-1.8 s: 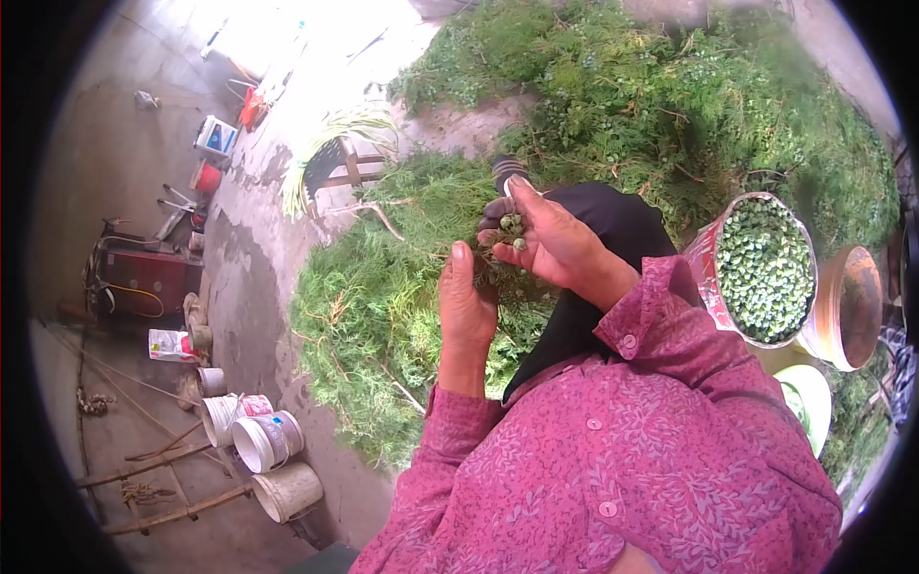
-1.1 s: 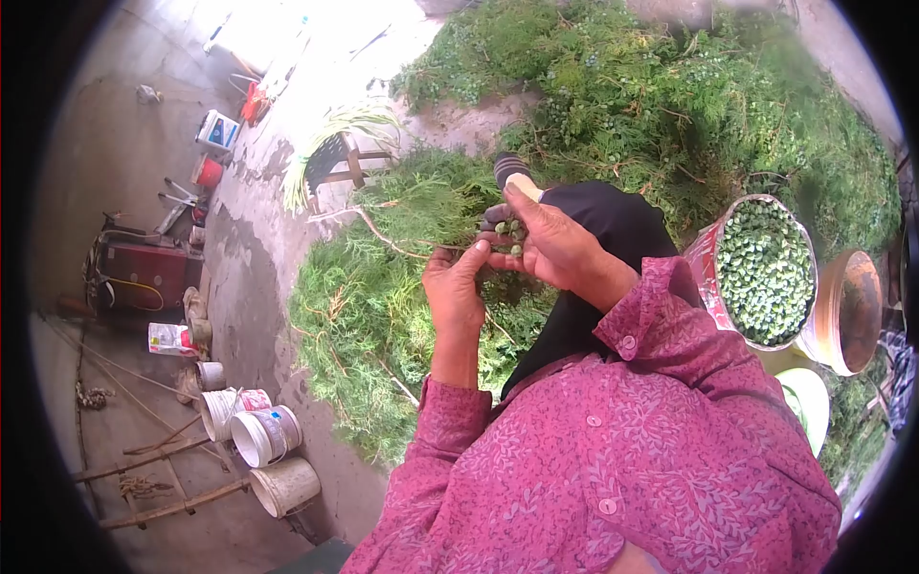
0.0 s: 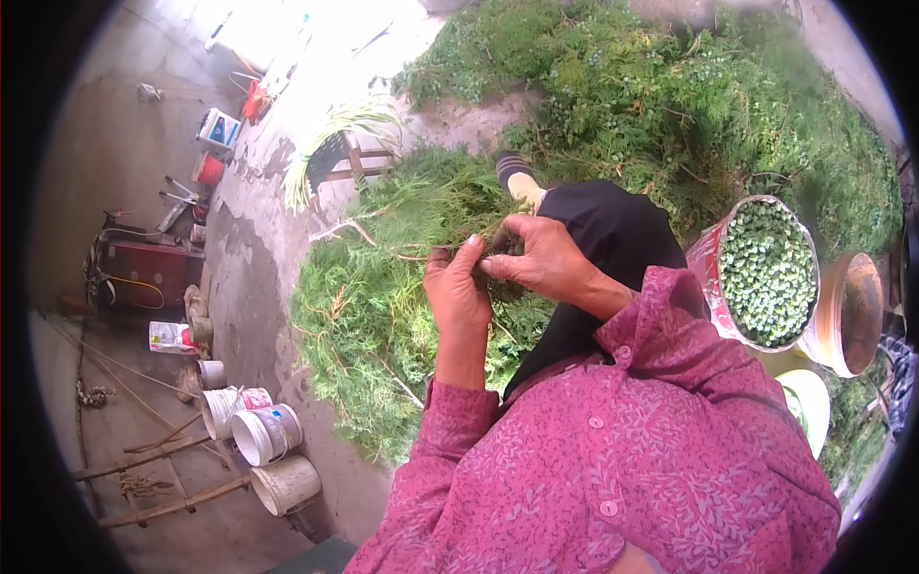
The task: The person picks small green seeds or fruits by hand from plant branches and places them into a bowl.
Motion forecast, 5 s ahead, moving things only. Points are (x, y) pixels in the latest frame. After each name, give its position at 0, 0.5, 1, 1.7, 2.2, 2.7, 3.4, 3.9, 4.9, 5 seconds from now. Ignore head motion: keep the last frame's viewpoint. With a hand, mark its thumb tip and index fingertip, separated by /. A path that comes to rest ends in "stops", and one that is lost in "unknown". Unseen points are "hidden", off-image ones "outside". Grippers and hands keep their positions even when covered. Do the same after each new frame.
green cypress branch with curved stem: (448, 237) (449, 238) (451, 233) (451, 249) (456, 251) (442, 247) (487, 255) (448, 255) (430, 250) (435, 247)
handful of green seeds: hidden hidden hidden (490, 252) (548, 243) (619, 233) hidden hidden hidden hidden
left hand: (476, 238)/(460, 229) (461, 238)/(448, 230) (455, 233)/(444, 228) (425, 232)/(428, 231) (433, 229)/(439, 233) (407, 245)/(409, 249) (428, 238)/(443, 235) (423, 254)/(426, 250) (426, 245)/(434, 245) (427, 244)/(433, 244)
right hand: (492, 262)/(503, 249) (498, 251)/(503, 250) (498, 251)/(506, 251) (486, 268)/(492, 239) (485, 272)/(491, 254) (616, 208)/(611, 215) (823, 301)/(821, 302) (802, 211)/(792, 204) (467, 239)/(477, 208) (476, 232)/(485, 211)

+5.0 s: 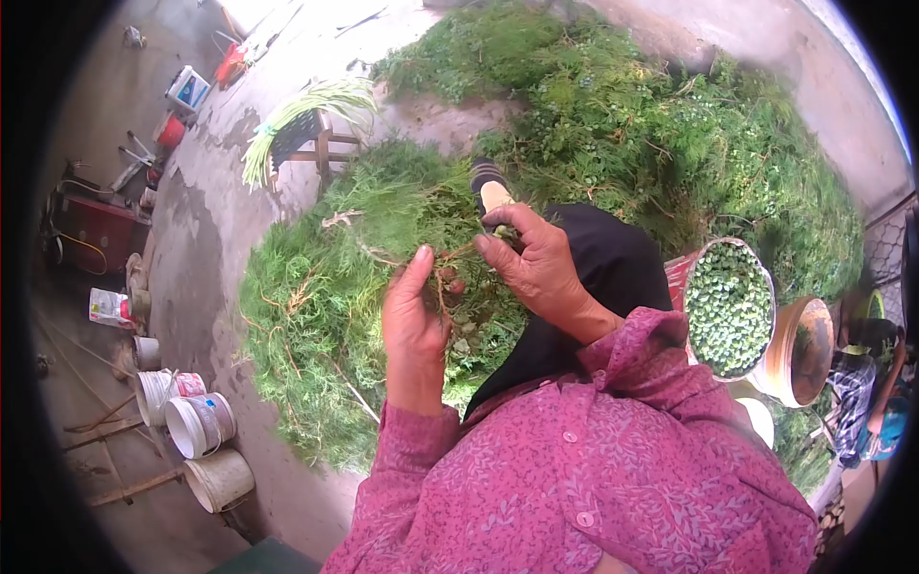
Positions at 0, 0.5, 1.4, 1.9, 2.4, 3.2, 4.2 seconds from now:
green cypress branch with curved stem: (431, 254) (337, 273) (445, 250) (459, 255) (430, 242) (486, 252) (463, 248)
left hand: (421, 249)/(424, 250) (314, 273)/(321, 276) (394, 236)/(402, 238) (401, 232)/(407, 240) (373, 222)/(381, 233) (444, 222)/(453, 239) (415, 235)/(450, 228)
right hand: (482, 245)/(493, 223) (686, 215)/(684, 208) (575, 318)/(566, 271) (520, 294)/(538, 290) (721, 246)/(711, 239) (549, 300)/(536, 288) (494, 308)/(492, 287)

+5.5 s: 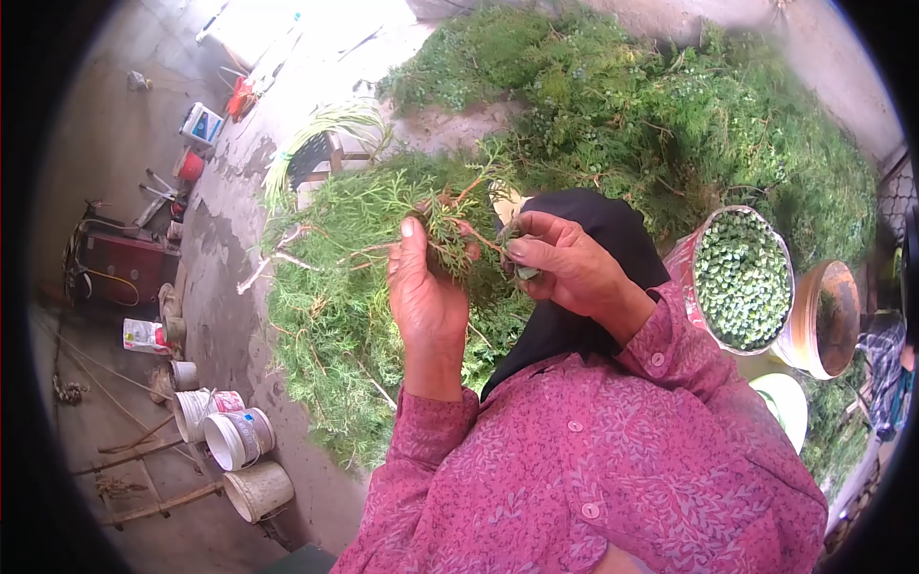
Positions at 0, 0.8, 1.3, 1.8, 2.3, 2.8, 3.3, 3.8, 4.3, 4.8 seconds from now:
green cypress branch with curved stem: (435, 222) (430, 235) (394, 243) (403, 243) (418, 229) (408, 231) (432, 225) (457, 225) (449, 227) (414, 222)
handful of green seeds: (520, 264) (519, 276) (492, 284) hidden hidden hidden hidden hidden hidden hidden
left hand: (403, 223)/(427, 203) (392, 231)/(414, 216) (370, 239)/(397, 216) (407, 238)/(443, 207) (414, 234)/(452, 209) (341, 228)/(348, 223) (364, 215)/(359, 211) (378, 213)/(371, 207) (378, 217)/(375, 215) (358, 232)/(353, 229)
right hand: (519, 241)/(502, 233) (509, 253)/(507, 246) (499, 270)/(491, 272) (465, 278)/(462, 258) (482, 281)/(481, 269) (747, 214)/(748, 209) (762, 254)/(767, 239) (491, 312)/(496, 237) (460, 300)/(455, 251) (494, 278)/(502, 263)

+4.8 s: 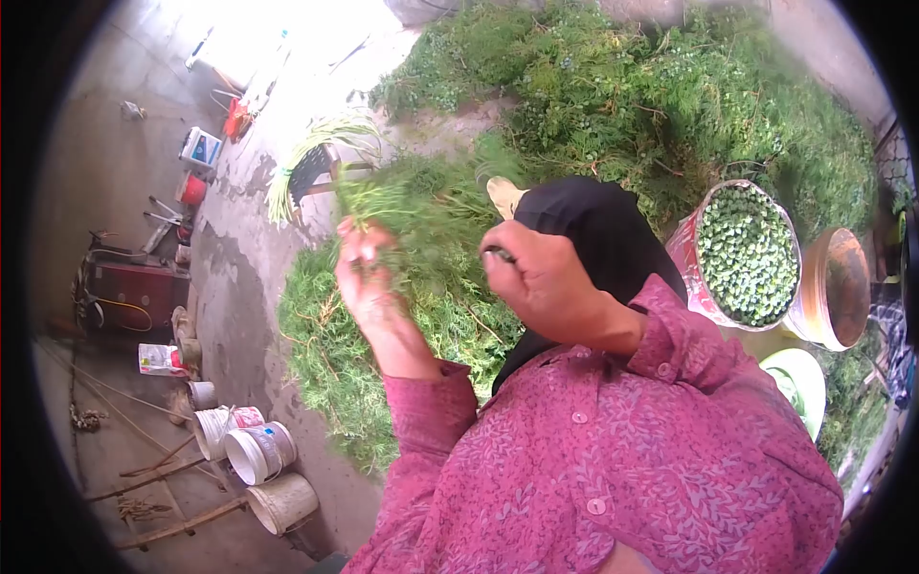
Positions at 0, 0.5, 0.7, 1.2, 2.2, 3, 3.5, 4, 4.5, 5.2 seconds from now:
green cypress branch with curved stem: (409, 222) (412, 236) (411, 232) (433, 232) (433, 225) (362, 228) (339, 286) (276, 264) (316, 291) (308, 356)
left hand: (355, 236)/(350, 234) (359, 234)/(346, 224) (361, 231)/(349, 223) (371, 225)/(371, 229) (380, 227)/(400, 226) (303, 275)/(320, 268) (317, 312)/(310, 312) (237, 321)/(231, 324) (289, 360)/(270, 356) (502, 197)/(491, 181)
right hand: (483, 267)/(491, 252) (476, 269)/(468, 266) (472, 285)/(467, 289) (470, 272)/(470, 274) (466, 300)/(472, 293) (668, 165)/(657, 160) (773, 234)/(777, 228) (779, 248)/(783, 242) (780, 232)/(781, 222) (618, 173)/(617, 169)

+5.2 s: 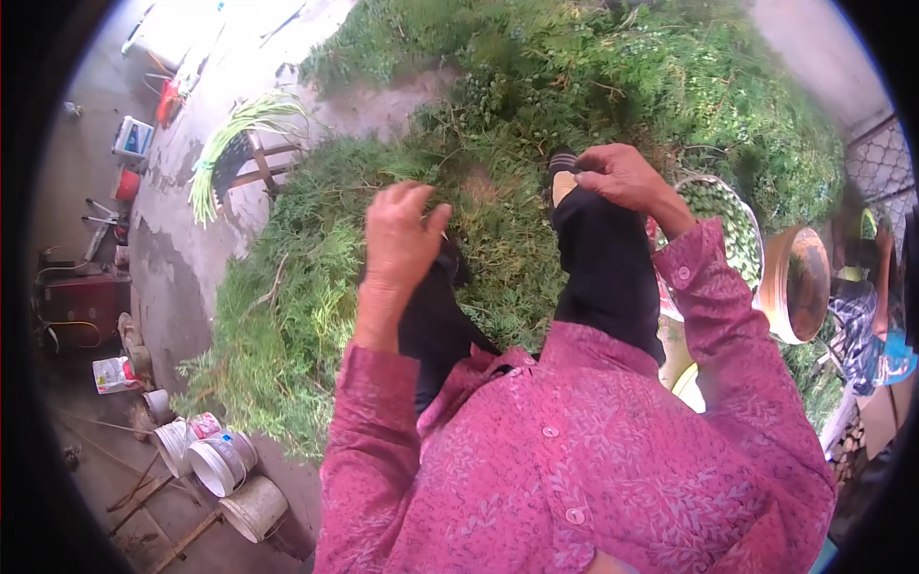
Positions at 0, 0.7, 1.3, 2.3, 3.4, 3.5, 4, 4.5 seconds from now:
small sprig with green seeds: hidden hidden hidden (522, 201) (485, 146) (483, 141) (459, 153) (464, 127)
left hand: (441, 208)/(428, 188) (443, 214)/(448, 195) (456, 201)/(462, 185) (482, 198)/(492, 188) (473, 159)/(462, 125) (478, 156)/(473, 134) (455, 159)/(457, 172) (432, 138)/(441, 147)
right hand: (581, 176)/(579, 168) (456, 235)/(456, 235) (471, 207)/(469, 212) (526, 206)/(524, 206) (490, 146)/(498, 151) (489, 140)/(497, 145) (461, 141)/(464, 154) (466, 111)/(460, 119)

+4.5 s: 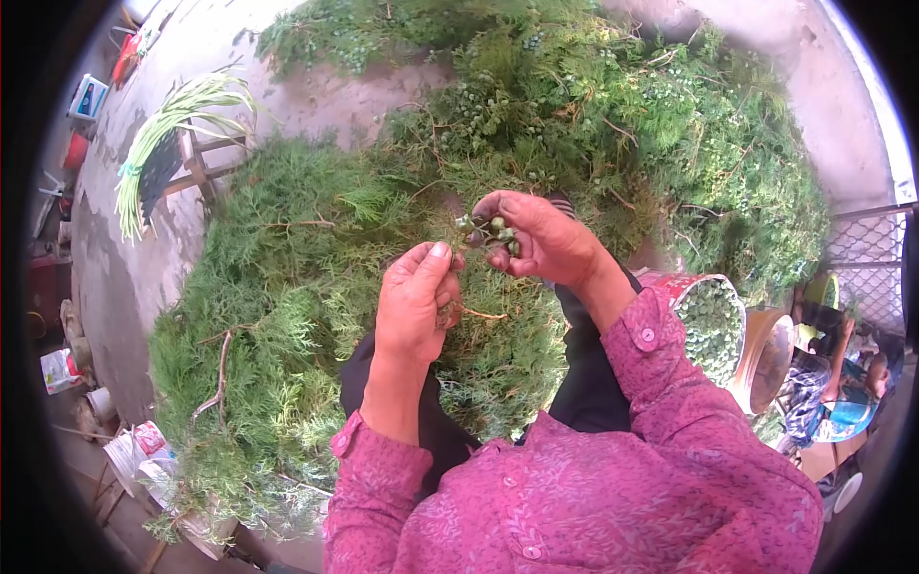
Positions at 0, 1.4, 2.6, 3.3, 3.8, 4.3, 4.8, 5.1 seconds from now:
left hand: (442, 245)/(454, 262) (472, 274)/(471, 273) (382, 89)/(405, 87) (339, 69)/(370, 67) (337, 69)/(371, 66) (338, 70)/(370, 68) (346, 70)/(378, 70) (341, 76)/(373, 76)
right hand: (500, 210)/(483, 210) (734, 345)/(746, 334) (481, 346)/(474, 330) (503, 247)/(510, 241) (510, 241)/(514, 239) (464, 250)/(464, 248) (469, 347)/(464, 349) (470, 348)/(466, 349)

